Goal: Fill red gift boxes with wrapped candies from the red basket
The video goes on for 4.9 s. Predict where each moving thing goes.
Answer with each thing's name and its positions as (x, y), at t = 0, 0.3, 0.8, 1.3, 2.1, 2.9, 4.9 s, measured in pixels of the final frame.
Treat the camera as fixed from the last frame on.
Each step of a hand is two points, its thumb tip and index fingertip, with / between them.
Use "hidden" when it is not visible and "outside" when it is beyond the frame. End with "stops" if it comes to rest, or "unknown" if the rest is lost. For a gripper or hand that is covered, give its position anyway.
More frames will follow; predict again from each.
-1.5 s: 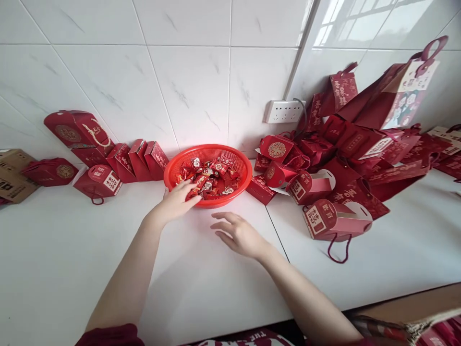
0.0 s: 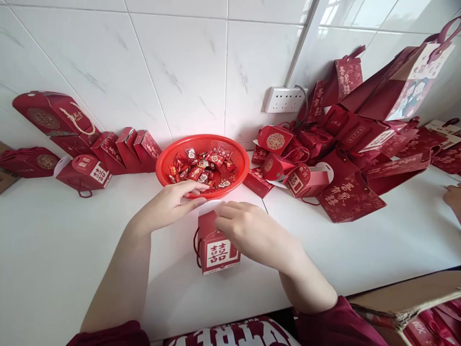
red gift box with cream label and cord handle: (217, 242) (206, 239) (190, 229) (203, 230) (201, 232) (205, 231) (210, 234)
left hand: (207, 199)/(209, 188) (201, 203)/(196, 207) (192, 225)/(195, 232) (194, 238)/(192, 229) (191, 229)/(174, 234) (199, 219)/(184, 231) (209, 217)/(198, 227)
right hand: (228, 226)/(230, 238) (220, 236)/(225, 249) (205, 236)/(203, 243) (219, 221)/(226, 227) (219, 228)/(225, 231) (224, 222)/(229, 228) (218, 256)/(212, 267)

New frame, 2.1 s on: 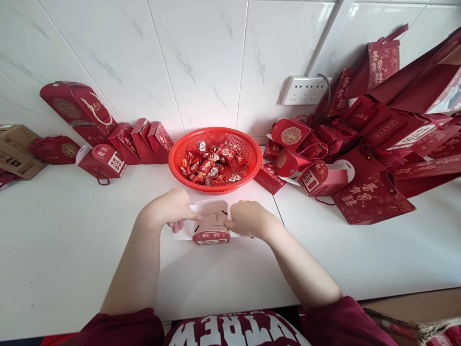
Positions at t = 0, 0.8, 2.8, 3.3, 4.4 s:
red gift box with cream label and cord handle: (211, 223) (215, 222) (219, 226) (224, 224) (218, 229)
left hand: (202, 219)/(186, 223) (210, 210)/(195, 220) (219, 209)/(208, 218) (218, 204)/(209, 214) unknown
right hand: (229, 220)/(235, 223) (234, 214)/(239, 220) (228, 247)/(222, 257) unknown

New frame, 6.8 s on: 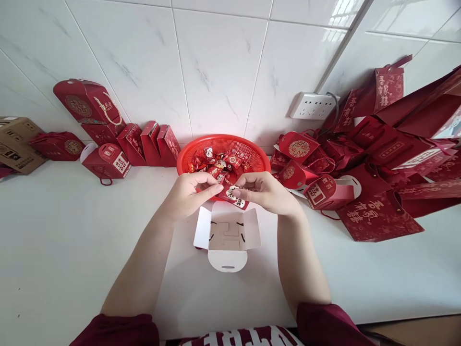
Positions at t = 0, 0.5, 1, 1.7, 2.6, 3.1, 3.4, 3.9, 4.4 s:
dark red wrapped candy with white print: (230, 195) (231, 195) (221, 234) stops
left hand: (223, 187)/(220, 193) (226, 192)/(221, 199) (209, 193)/(212, 197) (213, 186)/(216, 187) (217, 160)/(202, 154) (212, 148)/(206, 155) (208, 158)/(202, 158) (213, 156)/(205, 158) (215, 156)/(212, 158)
right hand: (235, 193)/(236, 196) (236, 194)/(236, 199) (234, 205)/(228, 205) (234, 184)/(237, 190) (236, 176)/(235, 182) (236, 177)/(235, 184) stops

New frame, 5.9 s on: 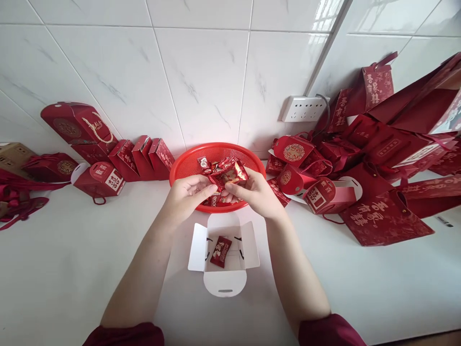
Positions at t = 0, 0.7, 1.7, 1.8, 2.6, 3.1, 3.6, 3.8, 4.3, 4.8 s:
red wrapped candy with gold character: (228, 176) (227, 193) (233, 249) stops
small red-orange wrapped candy: hidden hidden hidden hidden hidden hidden hidden hidden (210, 188) (223, 193)
left hand: (219, 187)/(218, 187) (226, 208)/(226, 215) (196, 206)/(193, 202) (197, 200)/(194, 198) (203, 192)/(203, 190) (211, 185)/(212, 169) (214, 196)/(215, 195) (212, 192)/(212, 194) (211, 194)/(212, 187) (225, 198)/(219, 194)
right hand: (225, 187)/(225, 184) (235, 205)/(232, 213) (235, 191)/(234, 195) stops

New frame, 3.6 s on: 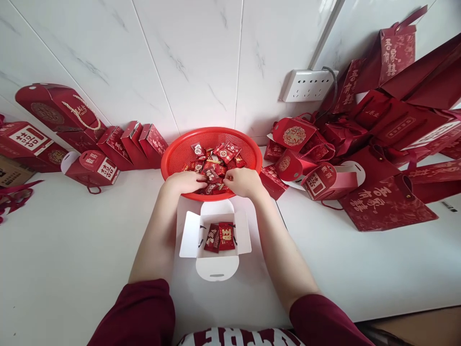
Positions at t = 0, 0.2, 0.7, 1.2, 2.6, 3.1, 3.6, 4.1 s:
red gift box with cream label and cord handle: (217, 238) (217, 238) (217, 238) (217, 238) (219, 239) (216, 249) (213, 252) (214, 253)
small red-orange wrapped candy: hidden hidden (202, 176) (212, 181) hidden hidden hidden hidden
left hand: (207, 184)/(209, 183) (205, 181)/(205, 182) (203, 182)/(205, 175) (215, 186)/(209, 182) (207, 270)/(219, 235) (209, 253)/(213, 221) (204, 243)/(217, 224) (204, 246)/(218, 221)
right hand: (226, 179)/(228, 184) (226, 179)/(227, 184) (226, 179)/(228, 184) (226, 178)/(228, 183) (228, 223)/(235, 203) (224, 240)/(212, 231) (220, 245)/(208, 242) (221, 250)/(207, 237)

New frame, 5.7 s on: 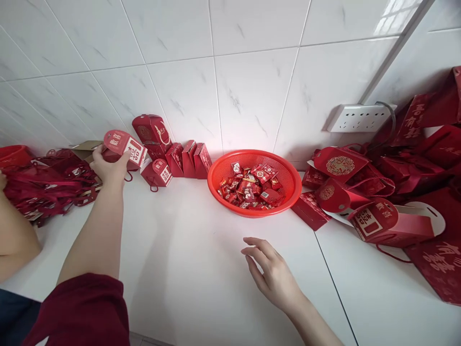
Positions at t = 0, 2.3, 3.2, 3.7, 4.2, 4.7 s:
red gift box with cream label and cord handle: (124, 151) (158, 157) stops
small red gift box with gold emblem: (337, 196) (337, 196) (337, 196) (337, 196) (340, 191) (307, 209)
left hand: (134, 154)/(118, 154) (183, 186)/(163, 182) (272, 219)/(275, 208) (284, 265)/(297, 249) (266, 255)/(275, 242) (263, 232)/(273, 226)

